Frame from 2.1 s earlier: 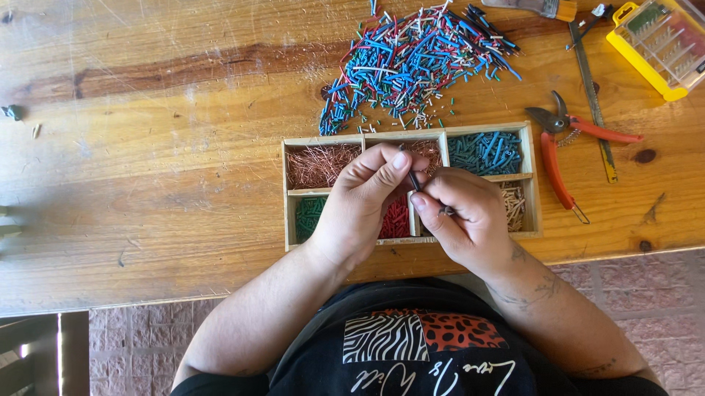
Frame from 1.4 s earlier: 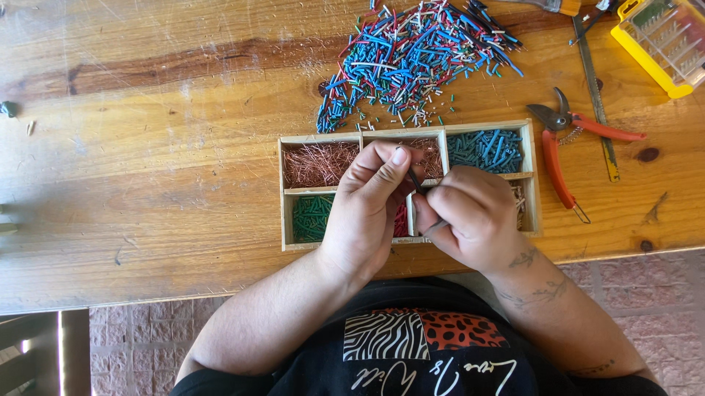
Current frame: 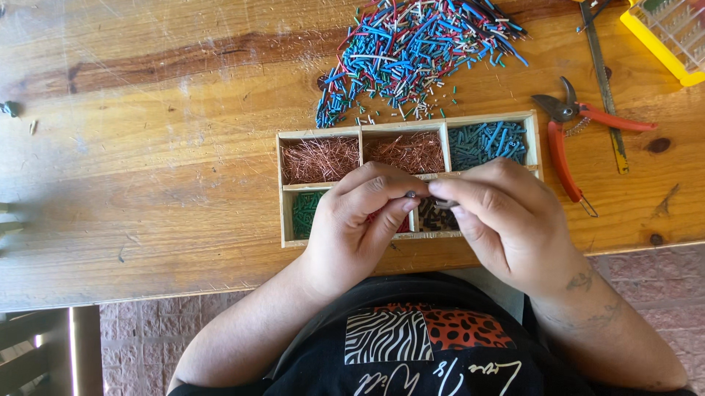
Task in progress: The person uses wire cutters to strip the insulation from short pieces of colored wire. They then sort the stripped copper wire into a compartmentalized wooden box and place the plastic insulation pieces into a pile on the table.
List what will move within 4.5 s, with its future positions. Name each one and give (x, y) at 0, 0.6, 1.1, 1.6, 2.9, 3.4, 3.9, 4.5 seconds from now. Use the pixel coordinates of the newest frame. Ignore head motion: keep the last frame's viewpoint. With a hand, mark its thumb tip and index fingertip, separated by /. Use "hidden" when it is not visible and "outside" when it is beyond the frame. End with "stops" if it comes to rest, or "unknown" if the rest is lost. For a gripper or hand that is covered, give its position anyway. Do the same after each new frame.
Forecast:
short black insulated wire piece: (411, 195) (414, 200) (414, 196) (416, 190) (441, 159) (441, 165) (440, 156) (437, 161)
curved metal tweezers: (446, 204) (438, 201) (436, 195) (456, 194) (464, 167) (456, 169) (458, 162) (461, 169)
left hand: (412, 199)/(426, 189) (413, 206)/(423, 194) (412, 201)/(419, 190) (412, 196)/(415, 187) (432, 155)/(437, 157) (433, 158)/(441, 160) (443, 163)/(442, 155) (441, 171)/(453, 166)
right hand: (460, 205)/(435, 185) (448, 203)/(426, 179) (444, 204)/(423, 176) (453, 202)/(445, 175) (481, 171)/(458, 156) (468, 177)/(447, 162) (472, 165)/(453, 151) (477, 173)/(464, 157)

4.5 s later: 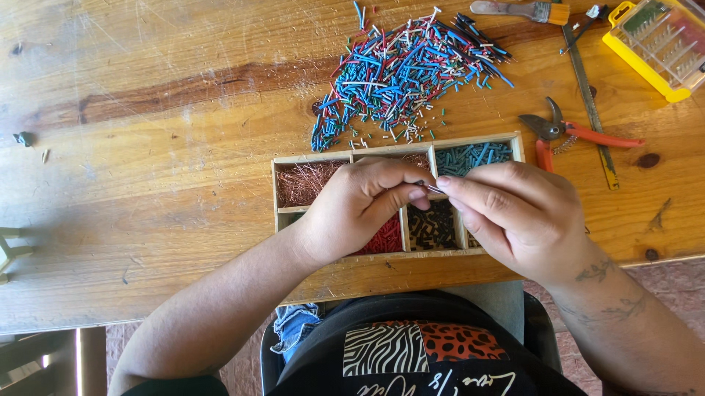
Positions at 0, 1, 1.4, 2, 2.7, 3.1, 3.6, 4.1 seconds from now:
short black insulated wire piece: (420, 184) (422, 174) (422, 173) (424, 179) (428, 190) (423, 182) (418, 173) (408, 170)
curved metal tweezers: (443, 191) hidden hidden (473, 210) (444, 199) (434, 190) (460, 183) (447, 186)
left hand: (423, 193)/(436, 188) (422, 181)/(430, 171) (421, 178)/(429, 172) (430, 189)/(438, 180) (436, 202)/(443, 188) (433, 192)/(436, 183) (415, 179)/(433, 174) (403, 175)/(415, 186)
right hand: (459, 194)/(445, 180) (444, 187)/(432, 169) (440, 188)/(435, 168) (449, 194)/(442, 178) (458, 206)/(442, 188) (451, 199)/(438, 179) (458, 188)/(453, 164) (449, 184)/(433, 169)

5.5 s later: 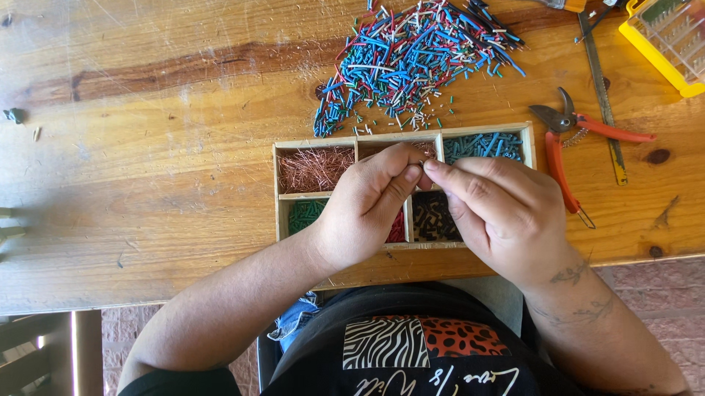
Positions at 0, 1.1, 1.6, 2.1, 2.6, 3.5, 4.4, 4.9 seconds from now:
short black insulated wire piece: (421, 164) (435, 173) (433, 169) (445, 180) (443, 182) (440, 187) (428, 179) (405, 123)
curved metal tweezers: hidden (457, 188) (473, 190) (490, 193) (488, 201) hidden hidden (485, 143)
left hand: (418, 169)/(428, 181) (430, 178)/(439, 197) (429, 173)/(433, 191) (438, 185)/(450, 195) (438, 188)/(450, 201) (436, 196)/(447, 207) (425, 187)/(430, 191) (396, 116)/(428, 133)
right hand: (451, 183)/(431, 167) (470, 189)/(450, 174) (471, 184)/(445, 171) (478, 192)/(463, 176) (475, 195)/(460, 181) (472, 204)/(461, 190) (463, 194)/(445, 180) (479, 142)/(472, 114)

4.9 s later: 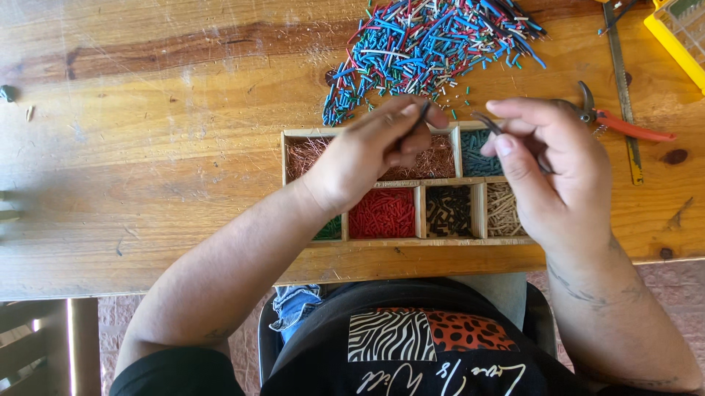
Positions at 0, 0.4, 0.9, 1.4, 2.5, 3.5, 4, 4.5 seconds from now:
short black insulated wire piece: (422, 116) (428, 125) (436, 133) (448, 160) (449, 166) (450, 156) stops
curved metal tweezers: (508, 140) (507, 135) (485, 154) (466, 171) (470, 174) (465, 163) (456, 167) (464, 159)
left hand: (414, 108)/(446, 127) (425, 119)/(445, 124) (431, 141)/(440, 141) (445, 165)/(449, 155) (441, 171)/(450, 156) (430, 163)/(436, 153) (436, 163)/(450, 161) (420, 150)/(446, 144)
right hand: (502, 139)/(495, 108) (498, 135)/(488, 114) (486, 158)/(482, 142) (489, 174)/(466, 163) (486, 174)/(462, 164) (471, 173)/(460, 162) (474, 177)/(471, 165) (474, 166)/(472, 163)

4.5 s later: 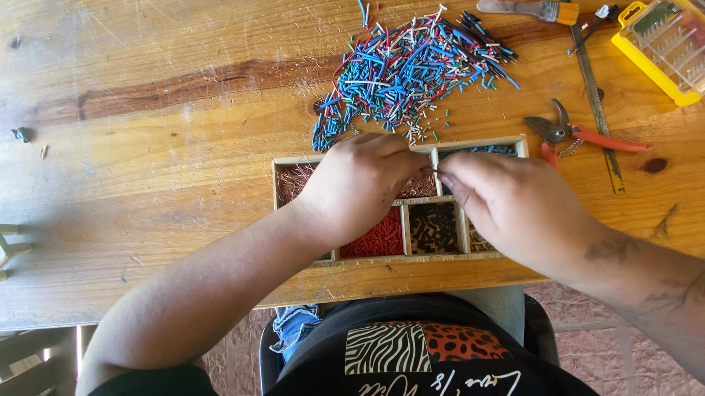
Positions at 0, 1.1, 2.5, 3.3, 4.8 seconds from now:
short black insulated wire piece: (428, 169) (387, 148) (387, 155) (402, 178) (386, 173)
curved metal tweezers: (443, 176) (436, 185) (411, 195) (425, 218) (426, 208)
left hand: (402, 169)/(425, 163) (376, 138)/(392, 125) (397, 155)/(413, 159) (388, 145)/(406, 149) (411, 185)/(411, 175)
right hand: (453, 183)/(451, 179) (403, 188)/(408, 191) (408, 177)/(417, 194) (414, 195)/(423, 204) (413, 193)/(432, 196)

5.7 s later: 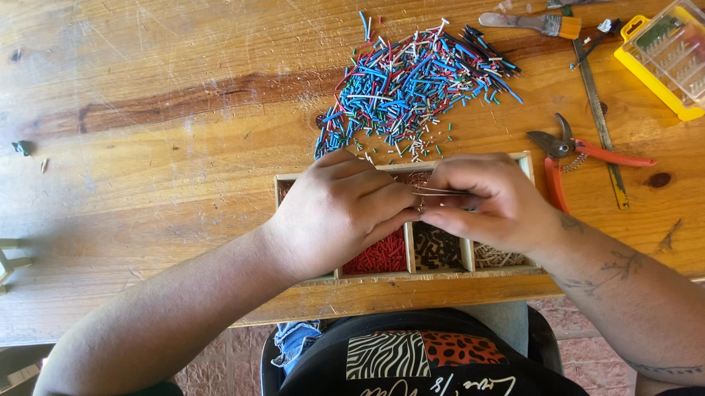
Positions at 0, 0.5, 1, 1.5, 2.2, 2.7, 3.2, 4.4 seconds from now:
curved metal tweezers: (448, 192) (450, 193) (466, 185) (465, 190) (472, 161) (444, 194) (453, 207) (457, 178)
left hand: (421, 208)/(400, 204) (429, 221)/(420, 217) (436, 211)/(425, 213) (430, 215)/(421, 217) (416, 202)/(404, 192) (431, 217)/(416, 199) (438, 238)/(424, 225) (420, 202)/(407, 198)
right hand: (422, 217)/(434, 213) (430, 215)/(450, 232) (442, 202)/(454, 224) (438, 205)/(449, 227) (456, 166)/(450, 185) (418, 206)/(425, 224) (432, 232)/(461, 253) (429, 192)/(453, 222)

